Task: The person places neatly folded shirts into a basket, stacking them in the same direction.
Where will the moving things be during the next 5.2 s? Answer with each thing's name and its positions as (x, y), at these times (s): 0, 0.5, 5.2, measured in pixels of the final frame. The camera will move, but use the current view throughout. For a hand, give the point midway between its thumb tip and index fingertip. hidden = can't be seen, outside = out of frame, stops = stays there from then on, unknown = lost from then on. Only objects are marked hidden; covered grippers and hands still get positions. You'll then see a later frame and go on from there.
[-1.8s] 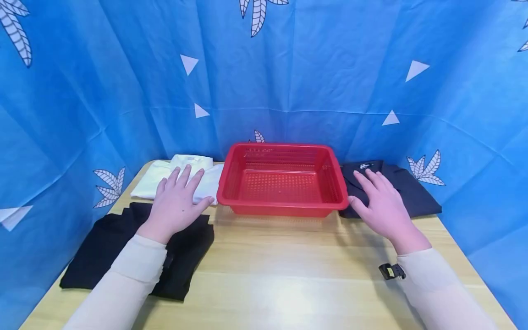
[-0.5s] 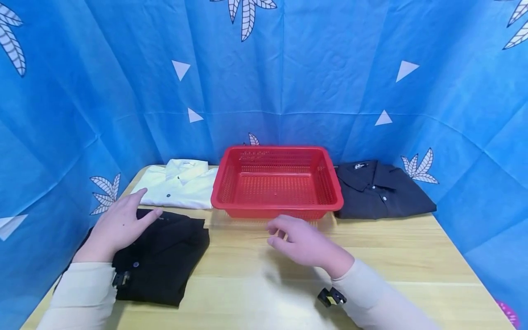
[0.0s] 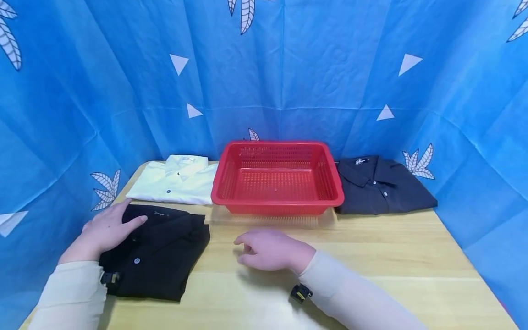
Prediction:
black folded shirt: (144, 251) (144, 251) (156, 228)
left hand: (131, 207) (118, 210) (113, 200)
right hand: (233, 253) (215, 264) (193, 214)

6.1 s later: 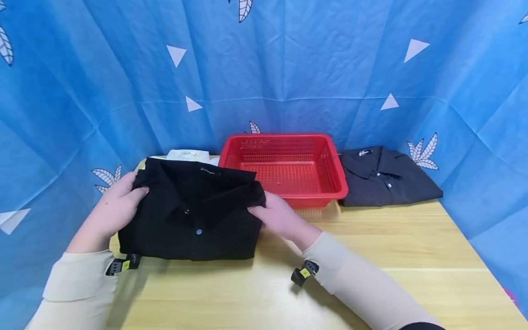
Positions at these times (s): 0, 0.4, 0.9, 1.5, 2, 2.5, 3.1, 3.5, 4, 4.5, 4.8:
black folded shirt: (196, 211) (219, 206) (250, 198) (265, 184) (270, 172) (275, 163) (276, 162) (277, 167) (278, 171) stops
left hand: (142, 182) (165, 176) (198, 170) (216, 159) (222, 148) (228, 138) (234, 138) (240, 147) (245, 157) (247, 163) (245, 164)
right hand: (241, 201) (264, 194) (293, 180) (307, 169) (309, 159) (310, 147) (307, 145) (302, 153) (303, 158) stops

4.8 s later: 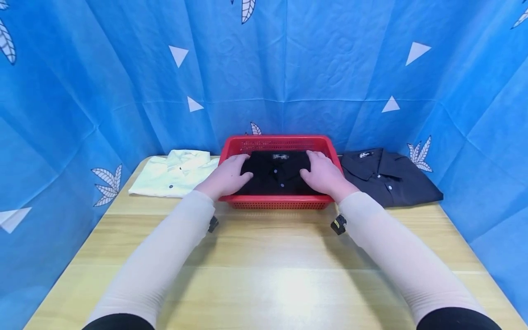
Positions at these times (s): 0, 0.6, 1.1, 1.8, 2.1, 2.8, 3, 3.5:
left hand: (247, 165) (226, 169) (209, 167) (167, 169) (156, 167) (143, 178) (141, 181) (131, 184)
right hand: (301, 160) (279, 169) (244, 194) (211, 221) (204, 213) (196, 199) (198, 198) (202, 198)

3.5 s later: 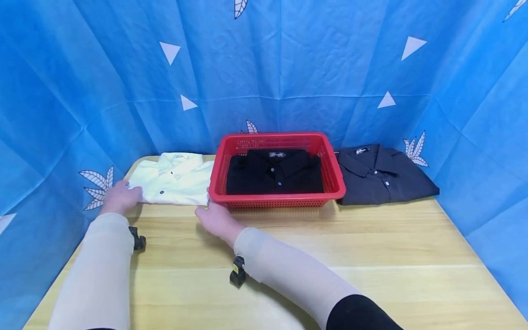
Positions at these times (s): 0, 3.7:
right hand: (198, 199) (213, 192)

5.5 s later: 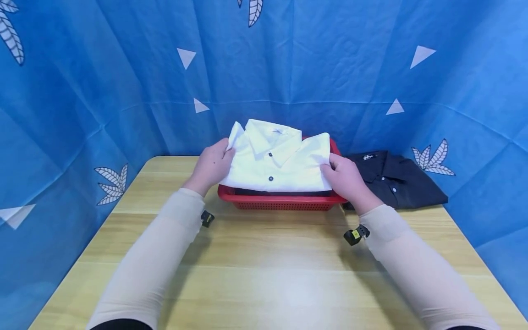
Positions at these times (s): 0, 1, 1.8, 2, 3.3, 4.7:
white folded shirt: (275, 160) (281, 171) stops
left hand: (230, 147) (243, 161) (241, 163) (241, 163) (326, 202) (367, 221)
right hand: (318, 161) (319, 173) (323, 162) (324, 163) (388, 171) (440, 181)

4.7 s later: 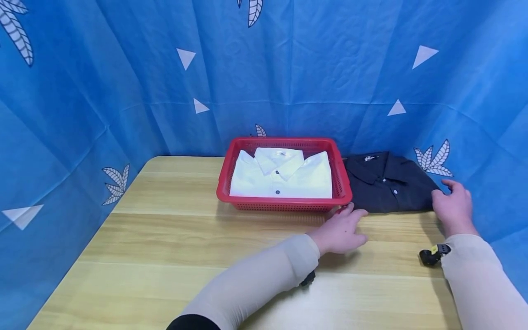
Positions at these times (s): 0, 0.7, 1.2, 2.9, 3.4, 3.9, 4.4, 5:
dark gray folded shirt: (391, 183) (391, 183) (391, 187) (401, 207) (403, 208) (410, 209) (412, 206) (411, 201)
left hand: (366, 224) (358, 200) (356, 202) (357, 209) (356, 207) (362, 199) (374, 199) (374, 200)

